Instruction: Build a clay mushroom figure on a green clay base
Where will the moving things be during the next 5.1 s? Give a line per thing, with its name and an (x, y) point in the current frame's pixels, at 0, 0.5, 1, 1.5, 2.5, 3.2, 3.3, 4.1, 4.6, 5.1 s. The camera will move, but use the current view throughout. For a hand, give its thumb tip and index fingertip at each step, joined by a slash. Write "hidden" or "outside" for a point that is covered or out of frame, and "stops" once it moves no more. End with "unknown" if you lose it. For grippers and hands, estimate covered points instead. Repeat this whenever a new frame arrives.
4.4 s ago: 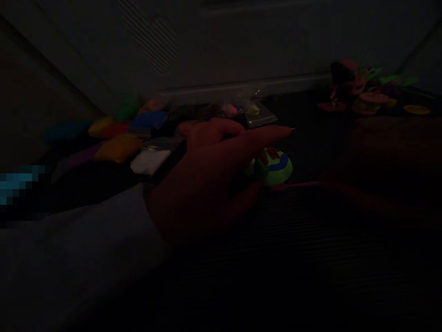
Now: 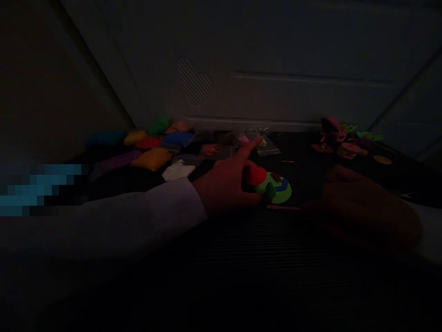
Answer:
thin pink sculpting tool: (290, 208) (296, 207) (298, 209) (300, 206) (298, 206) (298, 206) (298, 206) (298, 205) (298, 205) (304, 203)
left hand: (260, 198)/(261, 140) (265, 200)/(265, 143) (273, 200)/(290, 141) (273, 197)/(293, 147) (272, 197)/(292, 148) (273, 195)/(292, 148) stops
right hand: (316, 215)/(306, 211) (322, 215)/(310, 211) (324, 214)/(313, 211) (326, 208)/(315, 206) (327, 208)/(316, 206) (325, 211)/(316, 209) (326, 210)/(315, 208) (326, 208)/(315, 206) (326, 210)/(314, 206) (335, 209)/(323, 206)

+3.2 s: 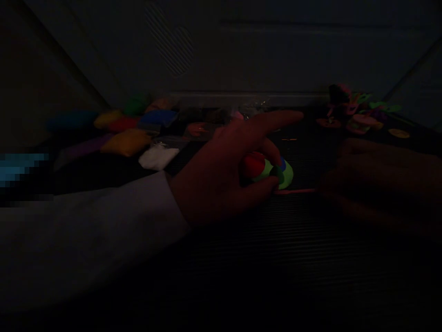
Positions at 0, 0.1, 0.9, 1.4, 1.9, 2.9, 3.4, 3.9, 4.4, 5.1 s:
thin pink sculpting tool: (300, 191) (300, 191) (300, 190) (300, 189) (307, 187) (307, 187) (306, 187) (306, 186) (302, 185) (286, 186)
right hand: (335, 196)/(322, 193) (335, 195)/(321, 193) (336, 192)/(321, 191) (335, 194)/(320, 191) (347, 193)/(330, 190) (340, 198)/(324, 197) (346, 195)/(338, 196) (343, 193)/(333, 193) (338, 197)/(317, 189) (331, 203)/(294, 187)

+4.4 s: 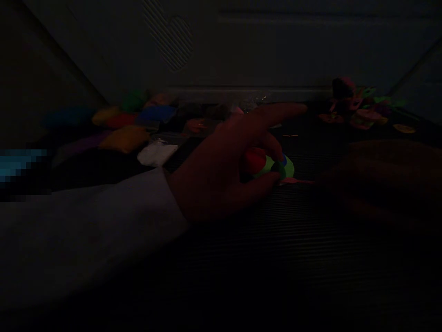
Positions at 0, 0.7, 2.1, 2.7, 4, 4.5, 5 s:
thin pink sculpting tool: (304, 182) (288, 183) (283, 182) (285, 181) (283, 187) stops
right hand: (341, 193)/(319, 186) (334, 200)/(296, 184) (326, 200)/(290, 184) (329, 199)/(292, 184) stops

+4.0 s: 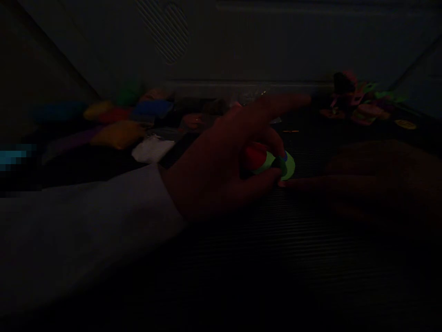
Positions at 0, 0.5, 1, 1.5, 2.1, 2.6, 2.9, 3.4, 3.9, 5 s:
green clay base with red mushroom and small tree: (274, 162) (273, 162) (273, 162) (276, 160) (268, 160) (268, 179) (270, 182) (264, 179) (258, 182) (257, 184)
thin pink sculpting tool: (284, 184) (284, 182) (285, 182) hidden hidden (302, 145) stops
left hand: (276, 172)/(303, 102) (278, 171)/(303, 102) (278, 171)/(303, 102) (259, 163)/(287, 88) (236, 155)/(232, 96) (220, 159)/(209, 103) (253, 220)/(210, 113) (255, 201)/(224, 107) (224, 188)/(206, 101) (241, 209)/(221, 110)

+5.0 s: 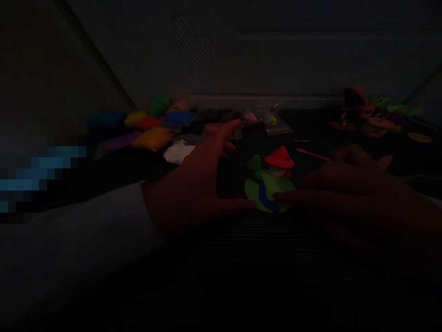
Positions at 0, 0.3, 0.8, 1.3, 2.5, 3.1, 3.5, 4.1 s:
left hand: (255, 207)/(241, 121) (254, 208)/(241, 121) (256, 207)/(243, 122) (255, 207)/(241, 122) (251, 172)/(253, 133) (255, 168)/(260, 158) (253, 177)/(266, 152) (258, 180)/(269, 174)
right hand: (315, 210)/(282, 200) (312, 211)/(281, 197) (298, 200)/(277, 195) (297, 202)/(280, 198) (288, 204)/(277, 193) (289, 204)/(273, 189) (290, 205)/(276, 190) (291, 205)/(276, 190)

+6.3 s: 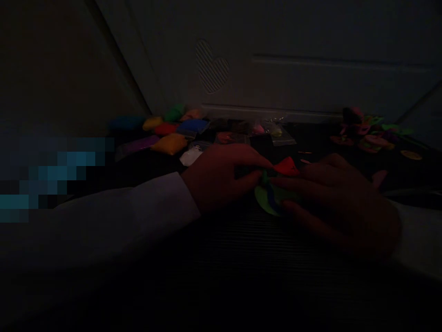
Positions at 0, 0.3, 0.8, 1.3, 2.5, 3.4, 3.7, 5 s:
green clay base with red mushroom and small tree: (275, 192) (273, 192) (272, 192) (273, 192) (274, 193) (281, 186) (283, 185) (286, 179)
left hand: (260, 174)/(273, 169) (262, 175)/(273, 170) (262, 172)/(268, 170) (261, 173)/(270, 165) (253, 167)/(273, 162) (262, 200)/(254, 136) (259, 197)/(258, 170) (274, 197)/(276, 184)
right hand: (289, 205)/(273, 185) (285, 206)/(268, 186) (284, 204)/(268, 184) (284, 205)/(267, 184) (295, 198)/(280, 181) (318, 153)/(319, 141) (332, 139)/(333, 130) (327, 143)/(327, 135)

